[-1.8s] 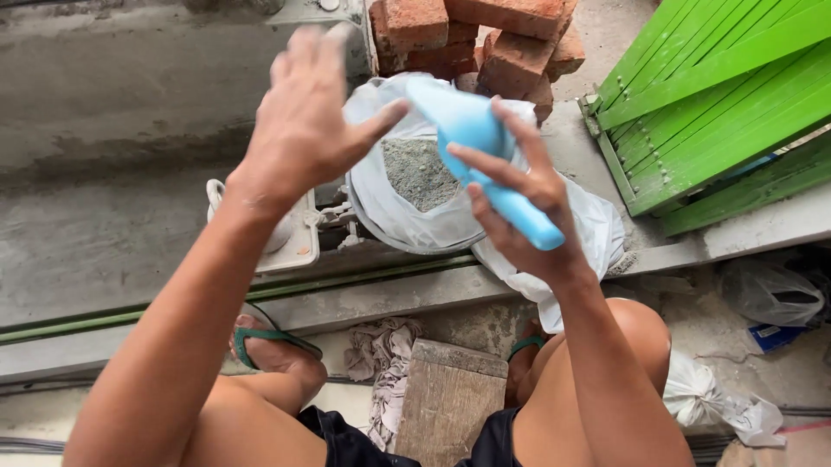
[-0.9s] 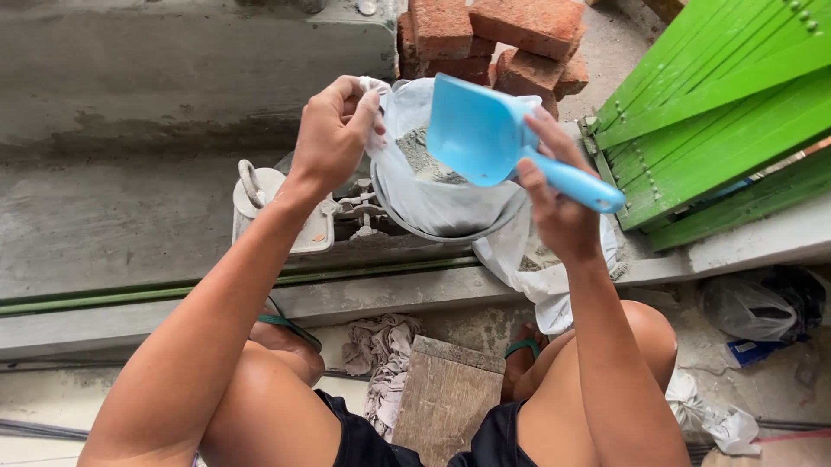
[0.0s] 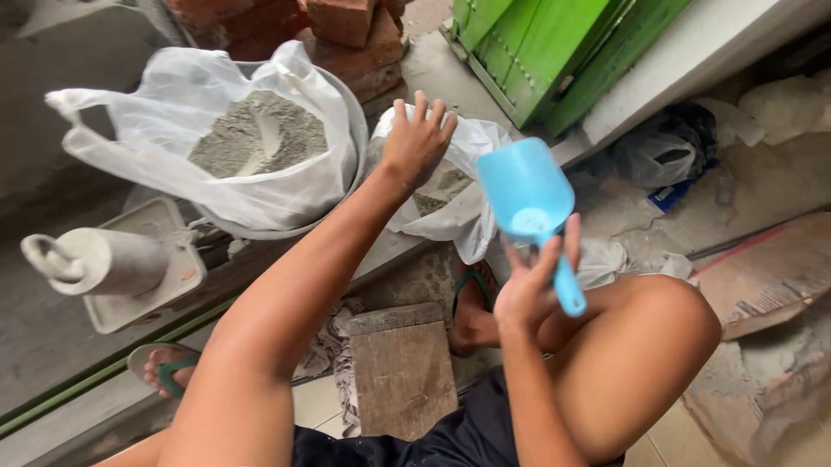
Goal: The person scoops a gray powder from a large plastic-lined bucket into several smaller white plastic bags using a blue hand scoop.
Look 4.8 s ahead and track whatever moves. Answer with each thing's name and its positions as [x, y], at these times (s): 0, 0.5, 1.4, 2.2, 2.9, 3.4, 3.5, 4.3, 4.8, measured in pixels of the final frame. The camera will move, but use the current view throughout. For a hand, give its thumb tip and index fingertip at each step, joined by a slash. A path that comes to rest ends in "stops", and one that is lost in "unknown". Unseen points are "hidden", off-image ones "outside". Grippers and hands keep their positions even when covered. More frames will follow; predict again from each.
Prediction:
blue plastic scoop: [532, 208] [459, 194] [478, 166] [438, 179] [457, 185] [458, 181] [467, 181] [363, 8] [294, 140]
large white plastic bag of powder: [240, 143] [240, 143] [240, 143] [240, 143] [240, 143] [240, 143] [240, 143] [240, 143] [260, 145]
small white plastic bag of powder: [444, 182] [444, 183] [449, 159] [450, 170] [447, 171] [450, 163] [449, 162] [387, 197] [387, 197]
left hand: [429, 150]/[446, 123] [426, 152]/[428, 151] [424, 84]/[432, 86] [432, 107]/[441, 111] [415, 103]/[427, 100] [414, 80]/[424, 81] [430, 77]/[434, 64] [214, 80]/[169, 37] [177, 80]/[163, 88]
right hand: [560, 235]/[580, 215] [481, 204]/[492, 195] [474, 179]/[480, 164] [441, 184]/[448, 172] [481, 202]/[481, 187] [489, 215]/[493, 198] [498, 216]/[501, 198] [455, 42]/outside [350, 112]/[341, 88]

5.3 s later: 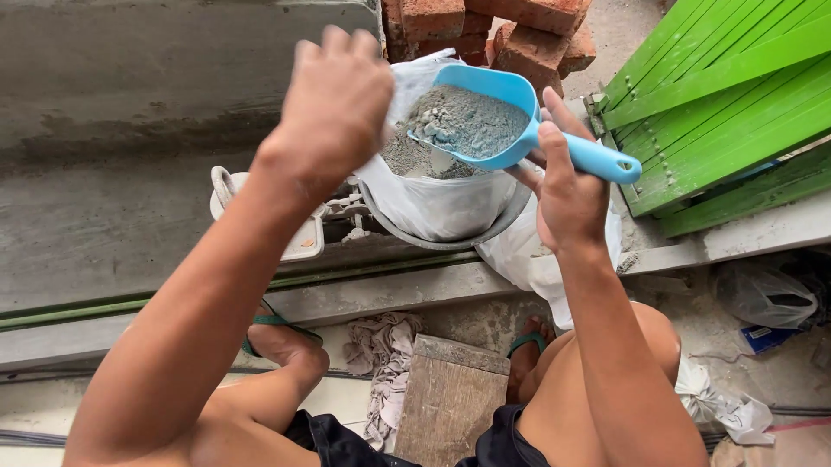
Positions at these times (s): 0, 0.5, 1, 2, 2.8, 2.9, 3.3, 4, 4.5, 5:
blue plastic scoop: [500, 126] [505, 131] [512, 139] [486, 177] [511, 165] [510, 167] [510, 147] [525, 132] [586, 70] [583, 60]
large white plastic bag of powder: [435, 162] [435, 164] [430, 161] [444, 171] [461, 169] [461, 167] [456, 172] [456, 172] [454, 151] [443, 158]
left hand: [388, 131]/[372, 102] [400, 213]/[409, 215] [381, 169]/[335, 148] [486, 80]/[506, 86] [580, 79]/[545, 121] [559, 76]/[526, 120] [462, 147]/[438, 127] [404, 147]/[384, 121] [519, 187]/[483, 159] [542, 152]/[536, 144]
right hand: [544, 128]/[546, 95] [548, 126]/[541, 99] [560, 135]/[548, 108] [497, 193]/[495, 164] [514, 187]/[516, 154] [510, 191]/[509, 159] [511, 202]/[503, 175] [537, 183]/[541, 149] [673, 127]/[663, 93] [674, 122]/[674, 90]

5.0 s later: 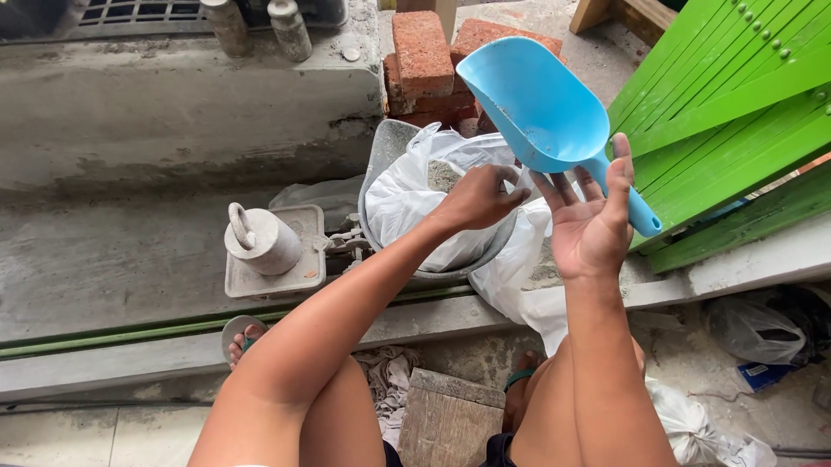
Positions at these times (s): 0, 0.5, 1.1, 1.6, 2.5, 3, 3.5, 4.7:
blue plastic scoop: [548, 114] [560, 97] [608, 144] [627, 309] [574, 268] [572, 259] [567, 267] [546, 275]
small white plastic bag of powder: [530, 266] [530, 266] [530, 266] [530, 266] [570, 259] [562, 252] [570, 251] [568, 249]
left hand: [522, 190]/[518, 183] [511, 191]/[513, 191] [455, 208]/[444, 172] [560, 234]/[574, 180] [570, 209]/[567, 216] [569, 217]/[565, 214] [579, 227]/[569, 216] [568, 230]/[571, 211]
right hand: [624, 164]/[625, 139] [641, 158]/[636, 130] [683, 189]/[679, 155] [645, 347]/[670, 337] [561, 282]/[560, 264] [560, 274]/[561, 259] [561, 264]/[558, 265] [569, 274]/[564, 275]

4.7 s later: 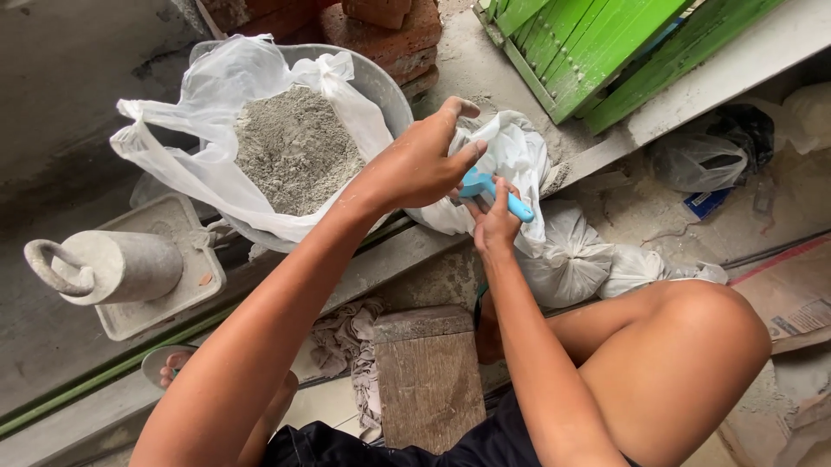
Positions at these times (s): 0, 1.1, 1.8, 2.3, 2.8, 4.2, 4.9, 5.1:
blue plastic scoop: [480, 185] [504, 163] [568, 193] [570, 40] [219, 44] [325, 41] [322, 111] [313, 110]
large white plastic bag of powder: [275, 149] [275, 149] [275, 149] [275, 149] [279, 163] [293, 158] [253, 181] [242, 183]
small white plastic bag of powder: [483, 171] [482, 180] [467, 205] [424, 237] stops
left hand: [477, 146]/[477, 114] [470, 122]/[476, 89] [475, 126]/[463, 92] [338, 165]/[347, 148] [240, 162]/[211, 127] [181, 135]/[178, 132] [116, 81]/[122, 51] [93, 120]/[105, 85]
right hand: [504, 178]/[499, 180] [548, 191]/[541, 187] [645, 236]/[624, 226] [743, 136]/[690, 62] [367, 77]/[367, 27] [482, 45]/[445, 32] [367, 120]/[360, 98] [361, 134]/[354, 100]

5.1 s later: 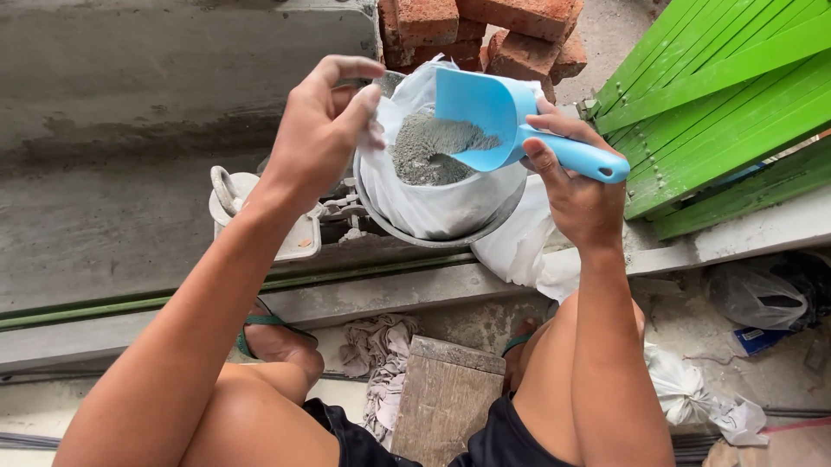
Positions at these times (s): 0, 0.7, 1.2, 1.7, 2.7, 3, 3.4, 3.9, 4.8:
blue plastic scoop: [500, 125] [442, 133] [444, 124] [429, 126] [434, 143] [472, 142] [434, 153] [454, 138] [499, 112]
left hand: [376, 88]/[383, 71] [352, 87]/[357, 61] [342, 86]/[346, 60] [378, 96]/[383, 70] [343, 97]/[347, 63] [337, 98]/[341, 66] [343, 99]/[347, 68] [345, 102]/[348, 73] [328, 101]/[326, 82]
right hand: [529, 149]/[529, 127] [462, 132]/[462, 93] [479, 152]/[452, 109] [426, 107]/[419, 93] [446, 150]/[424, 134] [486, 141]/[467, 118] [444, 178]/[428, 155] [463, 161]/[445, 130] [517, 127]/[500, 103]

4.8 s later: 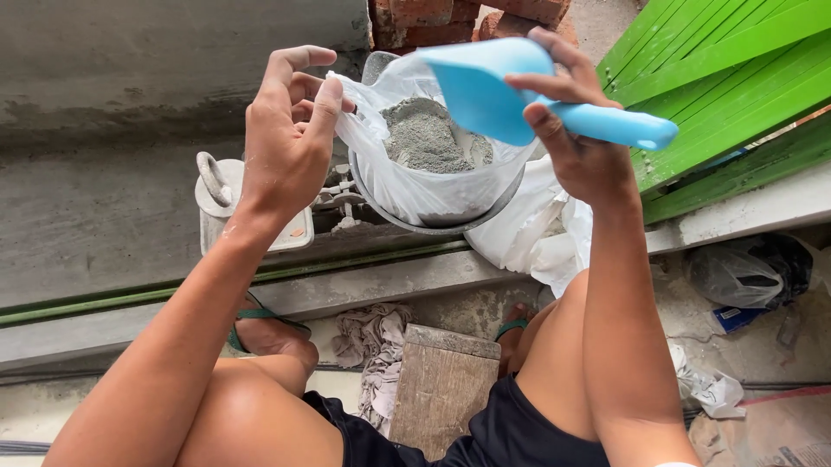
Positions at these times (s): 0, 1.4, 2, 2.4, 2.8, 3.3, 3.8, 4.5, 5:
blue plastic scoop: [513, 93] [558, 238] [623, 221] [603, 210] [567, 224] [558, 224] [562, 235] [545, 228] [568, 222]
large white plastic bag of powder: [431, 145] [407, 138] stops
small white plastic bag of powder: [535, 231] [553, 211] [570, 218] [582, 208] [566, 211] [583, 211] [585, 208] [572, 212] [568, 209]
left hand: [336, 80]/[333, 60] [538, 182]/[534, 179] [544, 153]/[553, 163] [577, 130]/[574, 149] [539, 170]/[525, 166] [571, 170]/[560, 175] [593, 164]/[577, 172] [538, 176]/[546, 165] [526, 160]/[538, 162]
right hand: [532, 109]/[513, 84] [589, 247]/[572, 248] [609, 228]/[612, 216] [587, 220]/[599, 206] [566, 225]/[573, 216] [557, 227]/[561, 216] [566, 229]/[565, 221] [570, 235]/[562, 229] [603, 244]/[593, 232]

